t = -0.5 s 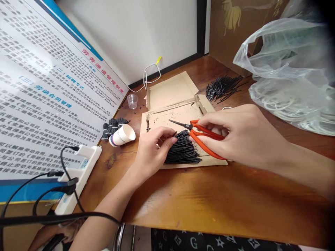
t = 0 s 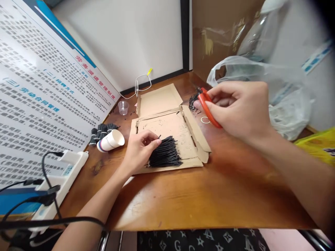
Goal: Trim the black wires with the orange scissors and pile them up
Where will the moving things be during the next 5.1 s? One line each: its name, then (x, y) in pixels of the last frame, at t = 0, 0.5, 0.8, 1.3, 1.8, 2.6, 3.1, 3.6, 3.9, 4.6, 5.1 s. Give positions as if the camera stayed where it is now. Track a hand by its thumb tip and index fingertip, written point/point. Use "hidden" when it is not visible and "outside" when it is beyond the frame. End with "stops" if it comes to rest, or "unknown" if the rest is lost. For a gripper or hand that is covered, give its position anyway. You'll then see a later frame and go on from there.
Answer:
orange-handled scissors: (205, 102) (219, 82) (222, 81) (209, 96) (193, 113) (187, 128) (179, 143) (178, 143) (179, 142) (179, 144) (181, 141)
short black wire: (157, 139) (198, 96) hidden hidden hidden hidden hidden hidden hidden hidden hidden
left hand: (161, 141)/(158, 143) (197, 98)/(196, 100) (194, 85)/(193, 89) (161, 150)/(163, 150) (162, 148)/(162, 152) (157, 141)/(158, 143) (154, 142)/(156, 143) (153, 142)/(156, 144) (153, 142)/(157, 145) (154, 142)/(158, 147) (154, 143)/(159, 144)
right hand: (197, 103)/(206, 108) (212, 86)/(222, 90) (215, 83)/(224, 90) (203, 98)/(212, 104) (192, 113)/(199, 120) (183, 130)/(191, 134) (178, 142)/(182, 147) (178, 143)/(181, 147) (180, 141)/(185, 147) (178, 144)/(184, 150) (180, 141)/(186, 148)

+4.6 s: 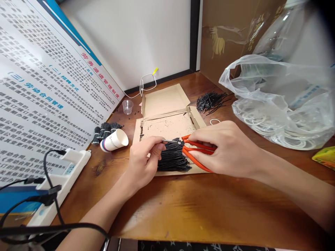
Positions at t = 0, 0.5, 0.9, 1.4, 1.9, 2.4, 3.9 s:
orange-handled scissors: (189, 146) (191, 143) (190, 145) (209, 112) (256, 73) (232, 92) (191, 144)
short black wire: (161, 142) (162, 142) (162, 142) (169, 139) hidden hidden hidden
left hand: (162, 144)/(165, 149) (161, 144)/(167, 146) (161, 145)/(167, 148) (169, 140)/(171, 141) unknown
right hand: (189, 146)/(194, 153) (191, 144)/(198, 151) (191, 143)/(195, 150) (204, 114)/(214, 122) (244, 77)/(253, 84) (225, 95)/(240, 104) (189, 145)/(200, 153)

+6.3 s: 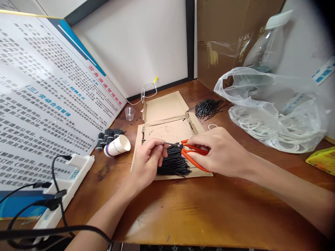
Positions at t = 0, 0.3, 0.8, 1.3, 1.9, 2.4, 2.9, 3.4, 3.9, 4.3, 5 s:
orange-handled scissors: (188, 149) (194, 138) (198, 131) (194, 137) (187, 151) (188, 151) (188, 152) (188, 151) (198, 131) (199, 130) (192, 143)
short black wire: (162, 144) (166, 144) (165, 129) (165, 124) stops
short black wire: hidden hidden hidden hidden (160, 146) (162, 147) (162, 147) (162, 147) (170, 131) (166, 126) (166, 126)
left hand: (163, 145)/(168, 149) (164, 143)/(167, 145) (164, 133)/(167, 134) (166, 150)/(167, 154) (161, 146)/(163, 149) (162, 147)/(164, 150) (162, 147)/(164, 151) (162, 148)/(166, 150) (168, 130)/(169, 134) (168, 140)/(170, 143) (166, 147)/(165, 148)
right hand: (188, 149)/(195, 156) (192, 138)/(201, 144) (195, 132)/(206, 138) (191, 139)/(201, 143) (185, 152)/(192, 157) (186, 151)/(192, 157) (187, 151)/(189, 155) (187, 151)/(193, 157) (192, 131)/(204, 139) (196, 130)/(207, 137) (189, 145)/(197, 149)

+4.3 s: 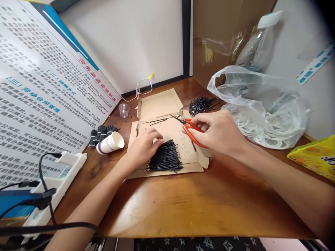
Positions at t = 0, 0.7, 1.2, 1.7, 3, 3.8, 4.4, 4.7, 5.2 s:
orange-handled scissors: (191, 128) (184, 140) (181, 147) (181, 148) (182, 148) (182, 147) (188, 134) (188, 131) (188, 131)
short black wire: hidden (159, 144) (156, 144) (157, 144) (157, 145) (157, 144) (159, 139) (161, 118) hidden
left hand: (162, 138)/(163, 140) (159, 145)/(158, 145) (157, 144)/(158, 146) (158, 145)/(157, 147) (158, 146)/(158, 148) (158, 146)/(158, 148) (158, 138)/(160, 140) (159, 119)/(162, 119) (161, 147)/(162, 150)
right hand: (188, 128)/(199, 134) (181, 142)/(188, 146) (179, 147)/(187, 153) (179, 147)/(189, 155) (182, 148)/(199, 153) (183, 147)/(198, 153) (184, 133)/(194, 141) (185, 132)/(199, 137) (188, 132)/(198, 137)

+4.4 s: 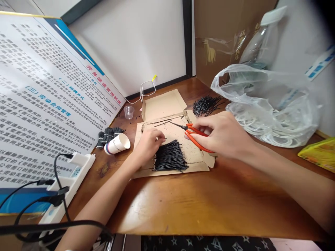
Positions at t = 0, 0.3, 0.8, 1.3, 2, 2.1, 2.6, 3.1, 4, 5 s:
orange-handled scissors: (192, 133) (192, 131) (192, 131) (187, 144) (186, 146) (186, 146) (187, 146) (187, 145) (186, 147) (195, 122)
short black wire: (164, 139) (165, 119) hidden hidden hidden hidden hidden hidden hidden hidden
short black wire: hidden hidden hidden (162, 142) (160, 143) (160, 143) (161, 143) (161, 143) (161, 143) (166, 120)
left hand: (163, 138)/(164, 141) (163, 120)/(166, 120) (166, 147)/(167, 150) (162, 143)/(164, 143) (165, 143)/(163, 146) (165, 144)/(163, 147) (164, 143)/(164, 146) (163, 144)/(165, 147) (166, 144)/(163, 147) (163, 120)/(164, 122)
right hand: (188, 133)/(199, 140) (189, 132)/(203, 136) (192, 132)/(203, 136) (186, 145)/(199, 150) (187, 148)/(203, 153) (187, 148)/(204, 153) (188, 148)/(204, 154) (187, 146)/(201, 153) (184, 149)/(199, 155) (195, 123)/(207, 129)

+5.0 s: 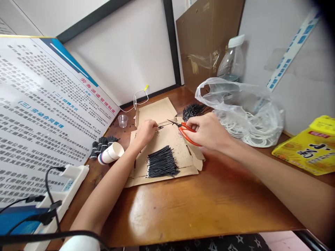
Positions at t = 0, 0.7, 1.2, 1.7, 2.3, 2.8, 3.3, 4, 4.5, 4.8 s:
orange-handled scissors: (185, 130) (184, 132) (180, 143) (178, 148) stops
left hand: (157, 128)/(158, 130) (161, 153)/(162, 155) (157, 147)/(158, 147) (158, 147)/(159, 149) (158, 149)/(159, 153) (158, 149)/(160, 151) stops
right hand: (185, 130)/(195, 135) (184, 132)/(194, 137) (178, 145)/(189, 148) (176, 149)/(189, 153) (178, 152)/(193, 155) stops

